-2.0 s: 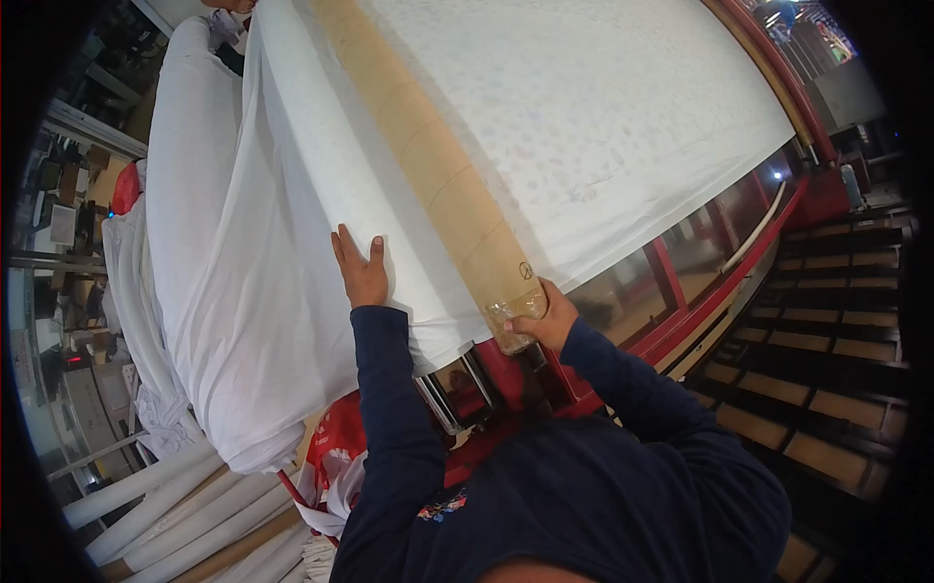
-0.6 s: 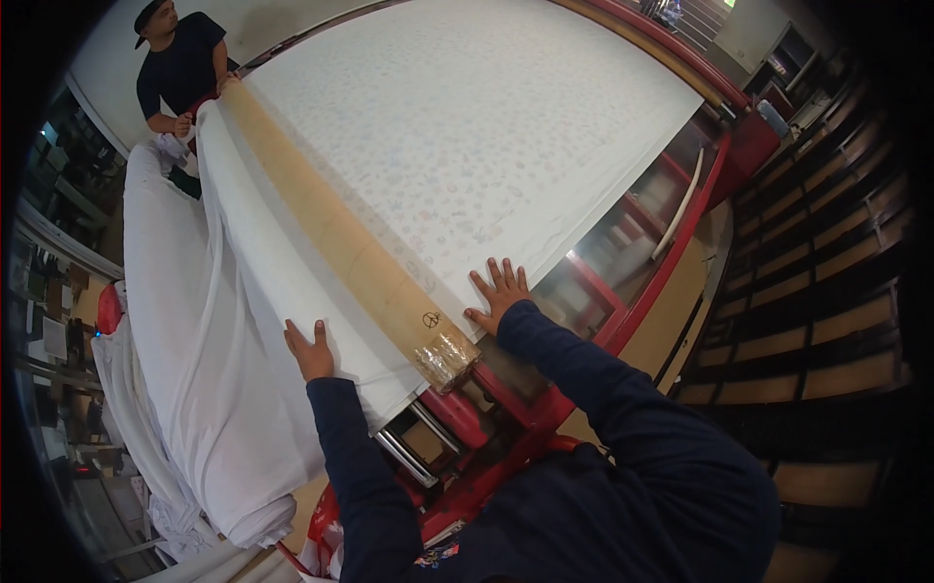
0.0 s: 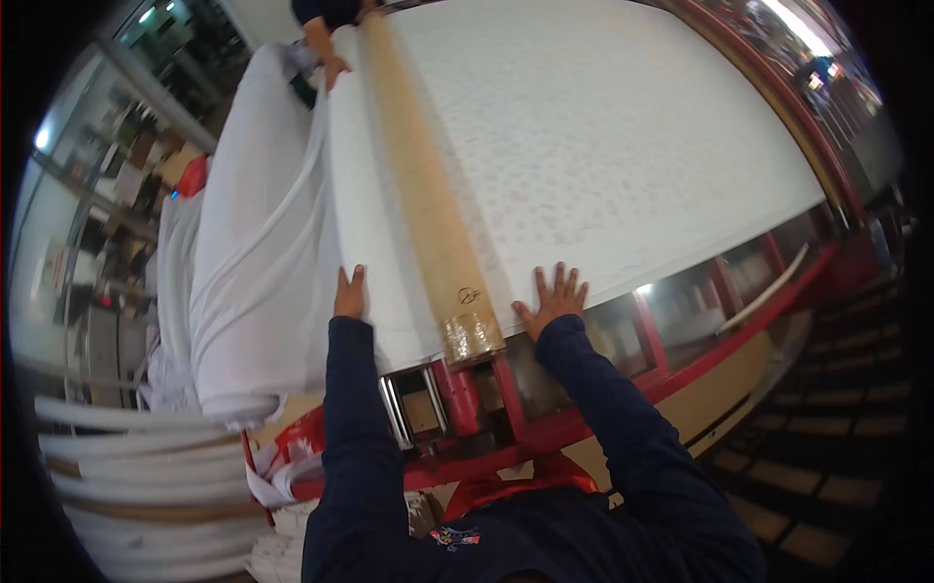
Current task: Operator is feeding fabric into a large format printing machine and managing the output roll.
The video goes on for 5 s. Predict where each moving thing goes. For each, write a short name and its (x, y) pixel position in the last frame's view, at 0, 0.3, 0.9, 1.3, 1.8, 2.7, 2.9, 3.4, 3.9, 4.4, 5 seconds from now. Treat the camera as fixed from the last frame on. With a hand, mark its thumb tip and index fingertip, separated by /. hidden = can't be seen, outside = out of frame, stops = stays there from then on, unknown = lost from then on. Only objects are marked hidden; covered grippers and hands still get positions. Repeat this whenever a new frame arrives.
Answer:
left hand: (355, 269)/(343, 270) (350, 312)/(374, 309) (343, 314)/(370, 309) (309, 347)/(304, 335) (687, 262)/(685, 244) (796, 201)/(786, 185) (800, 204)/(791, 187) (802, 215)/(792, 199) (805, 216)/(796, 200) (816, 282)/(810, 267) (722, 467)/(710, 475)

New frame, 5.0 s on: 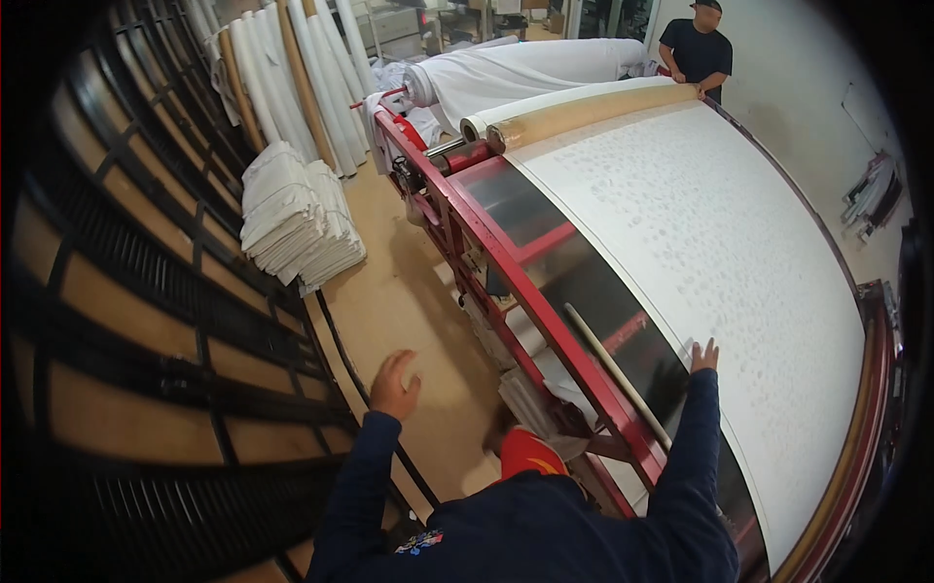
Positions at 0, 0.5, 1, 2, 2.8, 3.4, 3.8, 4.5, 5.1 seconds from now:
large roll of white fabric: (525, 70) (525, 70) (525, 70) (517, 84) (517, 81) (525, 82) (514, 89) (485, 57) (510, 76)
left hand: (419, 382)/(412, 360) (287, 320)/(283, 318) (301, 142)/(301, 136) (338, 135)/(344, 133) (438, 103)/(440, 104) (463, 99)/(465, 102) (474, 88)/(478, 89) (416, 88)/(423, 85) (438, 73)/(440, 74)
right hand: (690, 351)/(708, 346) (561, 228)/(583, 237) (462, 107)/(480, 120) (424, 87)/(444, 81) (416, 85)/(435, 80) (425, 88)/(431, 91) (419, 81)/(425, 82) (383, 101)/(393, 103) (401, 108)/(401, 118)

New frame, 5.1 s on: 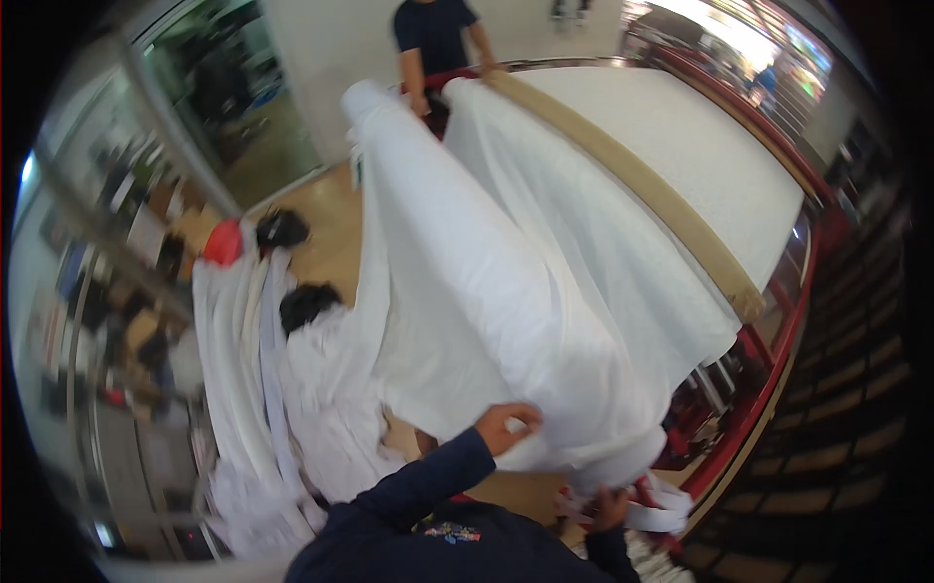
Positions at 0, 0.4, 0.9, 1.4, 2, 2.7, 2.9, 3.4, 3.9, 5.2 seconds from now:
long brown cardboard tube: (642, 179) (642, 179) (642, 179) (642, 179) (642, 179) (642, 179) (642, 179) (642, 179) (642, 179) (627, 223)
large roll of white fabric: (496, 277) (466, 274) (460, 278) (460, 271) (480, 281) (493, 287) (483, 290) (471, 289) (444, 265) (444, 265)
left hand: (524, 423)/(525, 418) (339, 256)/(338, 250) (342, 186)/(346, 201) (364, 200)/(367, 205) (393, 184)/(388, 182) (603, 451)/(616, 429) (598, 454)/(604, 417) (659, 411)/(663, 393) (727, 339)/(723, 331) (711, 322)/(710, 321)
right hand: (593, 489)/(600, 484) (536, 456)/(546, 461) (520, 487)/(525, 487) (537, 522)/(539, 530) (567, 484)/(561, 490) (623, 551)/(626, 546) (695, 562)/(696, 560) (765, 388)/(767, 380) (737, 318)/(750, 286) (726, 319)/(738, 291)

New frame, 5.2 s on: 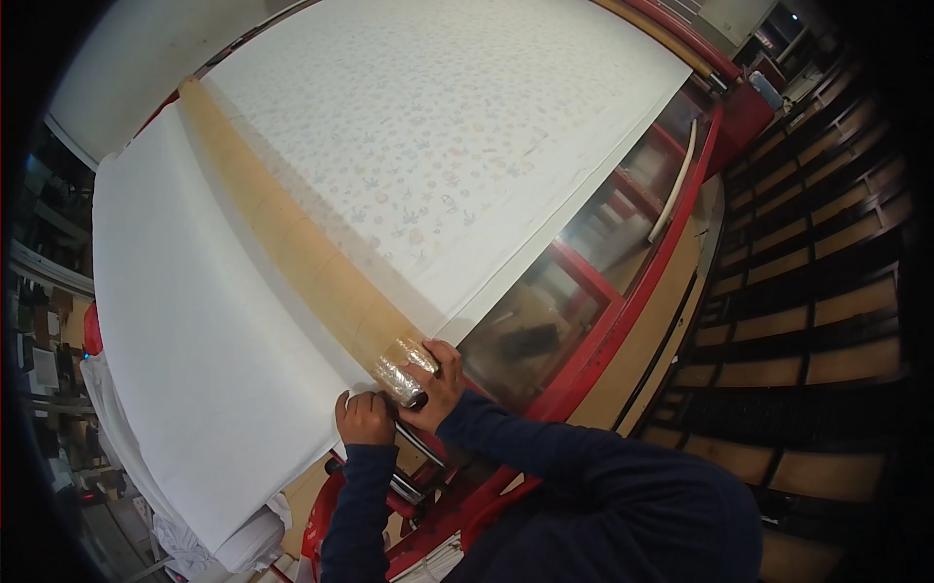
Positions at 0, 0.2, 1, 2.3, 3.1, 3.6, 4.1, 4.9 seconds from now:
long brown cardboard tube: (289, 236) (291, 237) (261, 228) stops
blue-grey plastic-wrapped block: (765, 90) (765, 90) (765, 90) (765, 90) (763, 91) (759, 89) (762, 80) (728, 196)
left hand: (383, 399)/(380, 398) (380, 403)/(381, 399) (476, 301)/(439, 280) (683, 112)/(670, 101) (687, 88)/(675, 76) (679, 105)/(660, 95) (665, 122)/(649, 117) (710, 288)/(701, 290)
right hand: (401, 400)/(403, 365) (406, 403)/(405, 364) (567, 225)/(564, 200) (765, 173)/(761, 164) (771, 100)/(777, 84) (769, 103)/(762, 84) (771, 92)/(768, 72) (732, 189)/(705, 174)

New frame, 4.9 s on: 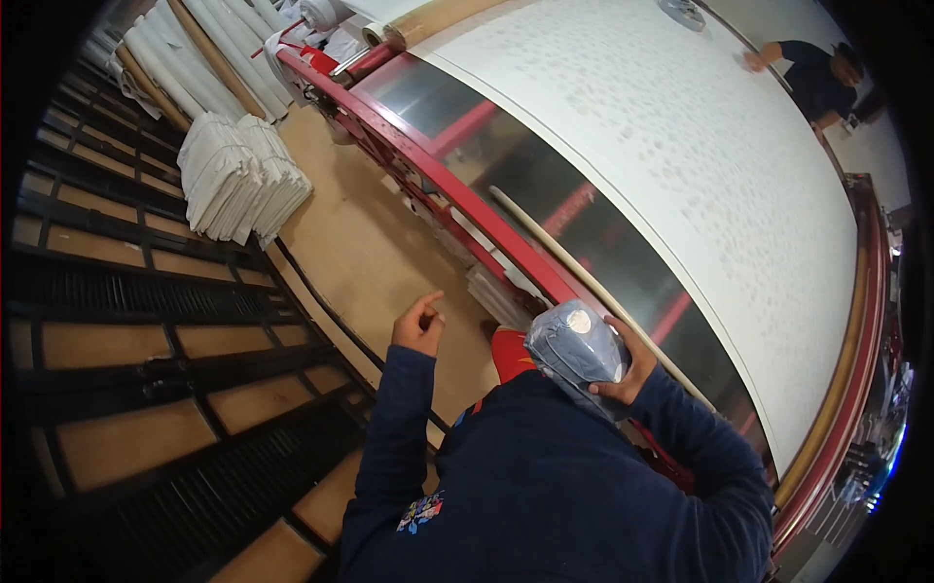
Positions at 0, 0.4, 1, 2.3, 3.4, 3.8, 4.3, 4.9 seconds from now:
blue-grey plastic-wrapped block: (576, 354) (496, 153) (647, 95) (566, 6) (537, 9) outside stops
left hand: (440, 318)/(438, 296) (369, 216)/(368, 196) (456, 98)/(466, 81) (448, 104)/(458, 89) (443, 102)/(455, 89) (445, 103)/(458, 88) (454, 94)/(464, 74) (343, 86)/(342, 69)
right hand: (594, 389)/(611, 318) (513, 188)/(549, 153) (654, 102)/(697, 125) (567, 15)/(605, 25) (549, 12)/(552, 29) (556, 39)/(574, 44) (532, 156)/(563, 154) (543, 175)/(573, 167)

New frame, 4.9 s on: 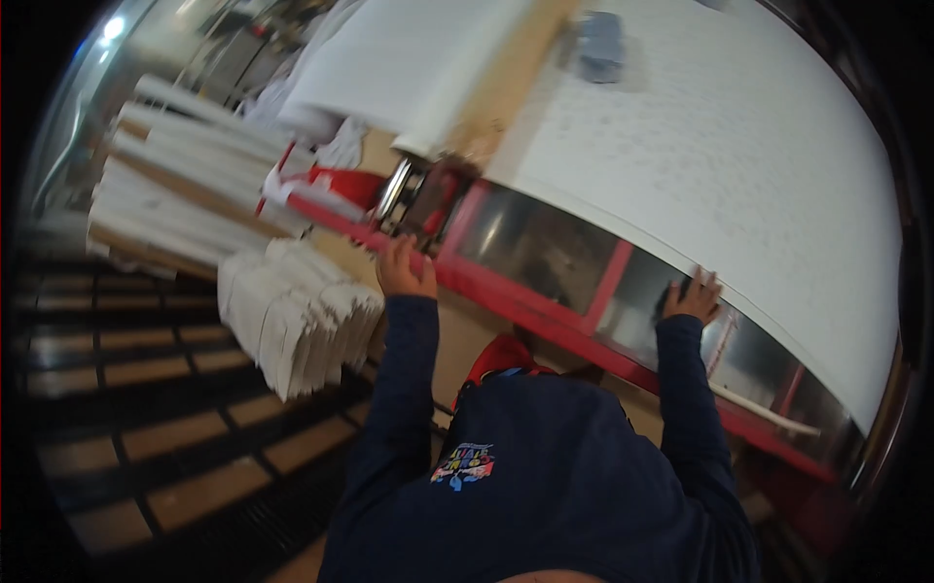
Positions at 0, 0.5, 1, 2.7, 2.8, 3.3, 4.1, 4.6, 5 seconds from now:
large roll of white fabric: (343, 58) (331, 44) (368, 32) (369, 46) (374, 47) (379, 36) (377, 29) (383, 9) (383, 9)
left hand: (424, 260)/(412, 239) (327, 140)/(329, 125) (283, 112)/(280, 106) (315, 110)/(311, 118) (316, 108)/(312, 116) (299, 104)/(293, 111) (262, 123)/(262, 131) (366, 160)/(359, 152) (542, 203)/(538, 170)
right hand: (675, 285)/(701, 268) (520, 220)/(549, 199) (523, 226)/(551, 207) (530, 229)/(565, 213) (530, 229)/(566, 213) unknown

